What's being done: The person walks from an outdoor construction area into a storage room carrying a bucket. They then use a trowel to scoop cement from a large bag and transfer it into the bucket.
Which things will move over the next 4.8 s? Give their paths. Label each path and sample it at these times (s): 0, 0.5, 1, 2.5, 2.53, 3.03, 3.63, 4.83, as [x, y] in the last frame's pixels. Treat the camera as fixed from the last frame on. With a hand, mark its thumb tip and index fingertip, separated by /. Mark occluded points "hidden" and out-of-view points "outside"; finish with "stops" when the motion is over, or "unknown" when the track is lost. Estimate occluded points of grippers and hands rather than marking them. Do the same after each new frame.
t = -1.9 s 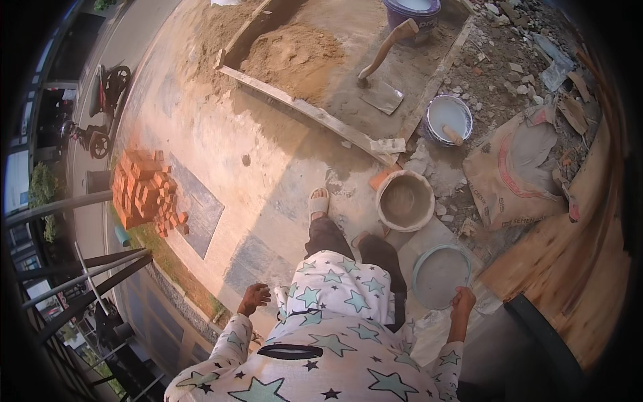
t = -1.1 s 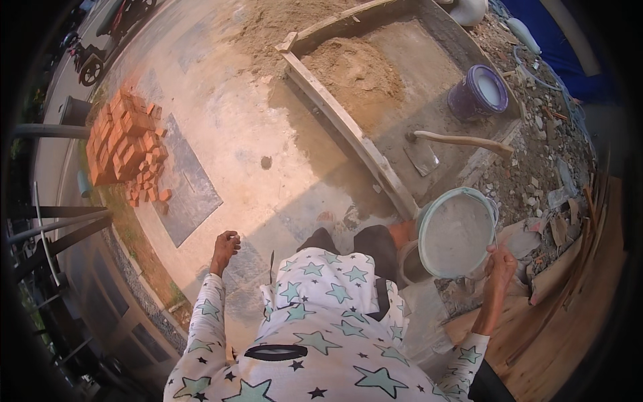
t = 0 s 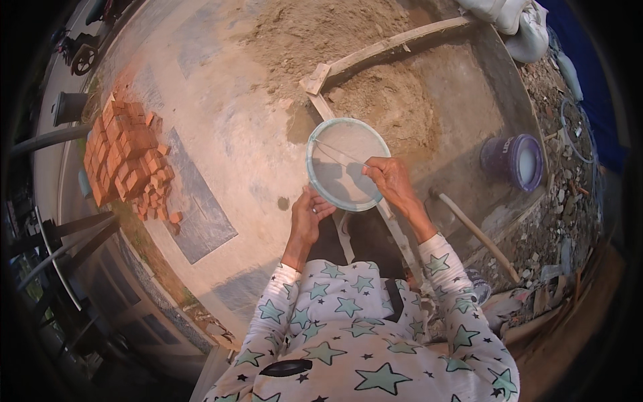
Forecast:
teal plastic bucket: [349, 166] [332, 140] [331, 125] [353, 120] [354, 120] [360, 103] [365, 103] [377, 86]
left hand: [304, 186]/[325, 189] [304, 158]/[319, 163] [318, 117]/[339, 129] [298, 154]/[300, 159] [298, 152]/[300, 157] [314, 137]/[314, 142] [318, 113]/[322, 121] [354, 68]/[350, 69]
right hand: [367, 169]/[372, 174] [344, 160]/[345, 161] [355, 151]/[353, 139] [388, 119]/[386, 112] [389, 118]/[386, 111] [394, 103]/[392, 97] [407, 95]/[404, 92] [411, 108]/[412, 105]

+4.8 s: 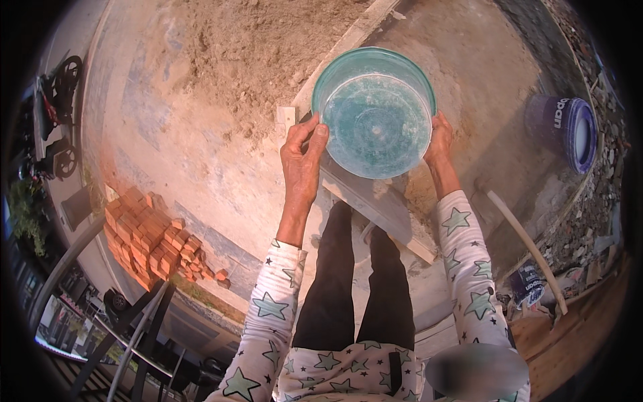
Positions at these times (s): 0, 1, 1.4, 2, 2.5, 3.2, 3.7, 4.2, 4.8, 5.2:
teal plastic bucket: [375, 113] [372, 108] [372, 110] [380, 141] [451, 203] [259, 239] [191, 281] [215, 193] [389, 231] [370, 245]
left hand: [327, 127]/[323, 118] [317, 120]/[313, 115] [324, 117]/[319, 113] [283, 150]/[299, 142] [312, 194]/[318, 183] [218, 278]/[216, 286] [181, 303]/[186, 295] [213, 204]/[225, 208] [418, 231]/[404, 227] [446, 268]/[433, 259]
right hand: [432, 117]/[431, 107] [411, 122]/[406, 112] [422, 123]/[414, 114] [470, 173]/[454, 159] [411, 251]/[416, 252] [471, 347]/[473, 331] [405, 314]/[405, 309] [328, 338]/[329, 334] [307, 330]/[303, 328] [322, 329]/[322, 325]

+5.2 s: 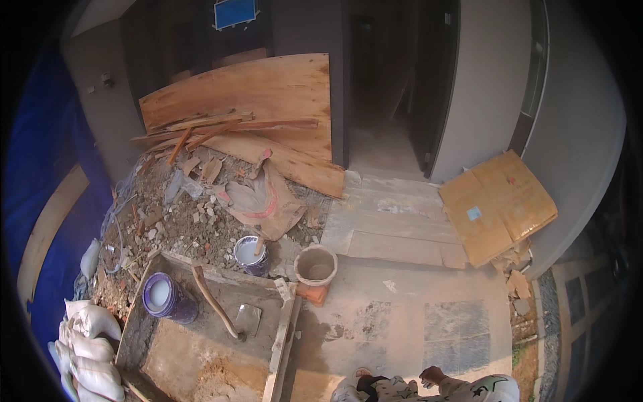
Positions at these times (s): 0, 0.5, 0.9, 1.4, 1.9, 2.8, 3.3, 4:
teal plastic bucket: outside outside outside outside outside outside [272, 356] [321, 203]
left hand: [236, 395]/[245, 396] outside outside outside outside outside [282, 375]/[272, 375] [309, 212]/[312, 217]
right hand: [420, 378]/[417, 379] [437, 354]/[436, 359] [410, 356]/[411, 358] [415, 343]/[415, 344] [433, 371]/[429, 373] [439, 352]/[435, 352] [429, 302]/[426, 301] [442, 303]/[441, 304]

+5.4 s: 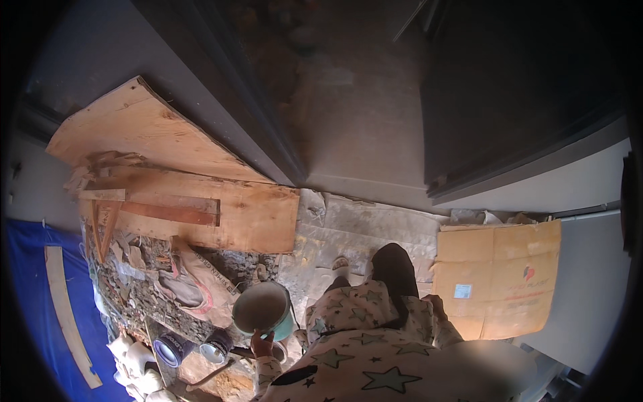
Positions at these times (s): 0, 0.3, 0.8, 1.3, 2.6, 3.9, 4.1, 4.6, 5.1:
teal plastic bucket: [263, 311] [278, 282] [313, 259] [348, 204] [346, 110] [349, 116] [354, 114] [330, 91] [330, 91]
left hand: [282, 330]/[270, 326] [286, 302]/[275, 300] [310, 271]/[309, 272] [368, 203]/[356, 207] [361, 95]/[365, 98] [359, 95]/[360, 98] [362, 92]/[365, 92] [342, 69]/[342, 80] [329, 45]/[331, 52]
right hand: [434, 300]/[430, 296] [434, 272]/[431, 270] [425, 101]/[421, 100] [441, 95]/[437, 97] [364, 15]/[364, 18] [314, 56]/[310, 60] [317, 59]/[315, 61] [310, 70]/[315, 70] [307, 63]/[302, 64]

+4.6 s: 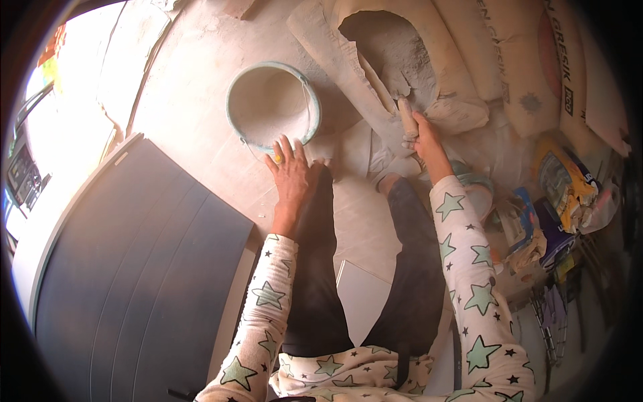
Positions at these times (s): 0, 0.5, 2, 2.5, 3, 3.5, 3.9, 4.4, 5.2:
wooden-handled trowel: [403, 102] [425, 91] [410, 57] [397, 32] [361, 35] [399, 60] [333, 96] [278, 105] [399, 62]
left hand: [316, 162]/[295, 140] [382, 200]/[374, 182] [391, 190]/[382, 170] [399, 190]/[392, 170] [391, 183]/[382, 163] [394, 183]/[387, 166] [396, 185]/[389, 171] [395, 190]/[389, 182] [393, 184]/[387, 170]
right hand: [412, 110]/[409, 116] [428, 123]/[438, 115] [410, 66]/[413, 67] [401, 40]/[408, 40] [372, 49]/[373, 50] [422, 92]/[420, 84] [386, 127]/[379, 105] [321, 115]/[304, 106] [430, 58]/[426, 57]

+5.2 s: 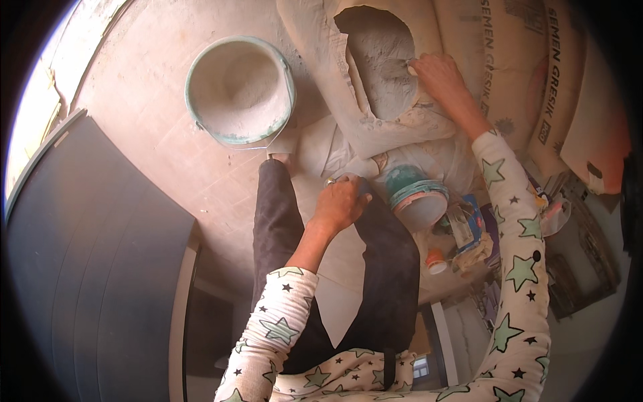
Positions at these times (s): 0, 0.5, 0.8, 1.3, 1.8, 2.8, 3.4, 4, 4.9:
wooden-handled trowel: [403, 66] [394, 60] [395, 71] [402, 74] [416, 97] [390, 66] [416, 97] [406, 107] [400, 111]
left hand: [366, 198]/[359, 182] [373, 195]/[362, 183] [371, 192]/[360, 180] [369, 189]/[361, 174] [371, 186]/[359, 170] stops
right hand: [423, 70]/[419, 67] [406, 61]/[409, 64] [411, 74]/[413, 78] [419, 82]/[414, 78] [426, 94]/[424, 94] [408, 73]/[408, 73] [427, 92]/[425, 89] [421, 111]/[420, 108] [419, 120]/[411, 113]

